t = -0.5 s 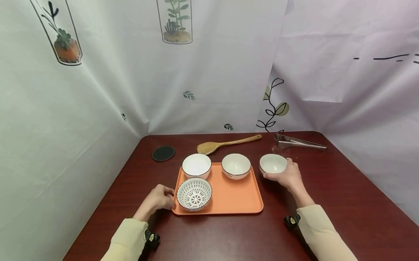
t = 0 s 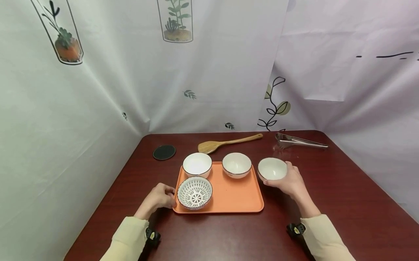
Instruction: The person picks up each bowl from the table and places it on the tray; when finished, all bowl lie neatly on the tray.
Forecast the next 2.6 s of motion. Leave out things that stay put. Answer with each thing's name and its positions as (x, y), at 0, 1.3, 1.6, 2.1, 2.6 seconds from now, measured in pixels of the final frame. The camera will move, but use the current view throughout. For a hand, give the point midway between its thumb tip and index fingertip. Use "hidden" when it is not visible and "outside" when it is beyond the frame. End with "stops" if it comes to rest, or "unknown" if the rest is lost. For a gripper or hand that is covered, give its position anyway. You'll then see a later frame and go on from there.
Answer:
white bowl with dark rim: (272, 170) (259, 184) (254, 187) (246, 190) (239, 193)
right hand: (275, 174) (260, 188) (255, 190) (246, 193) (240, 197)

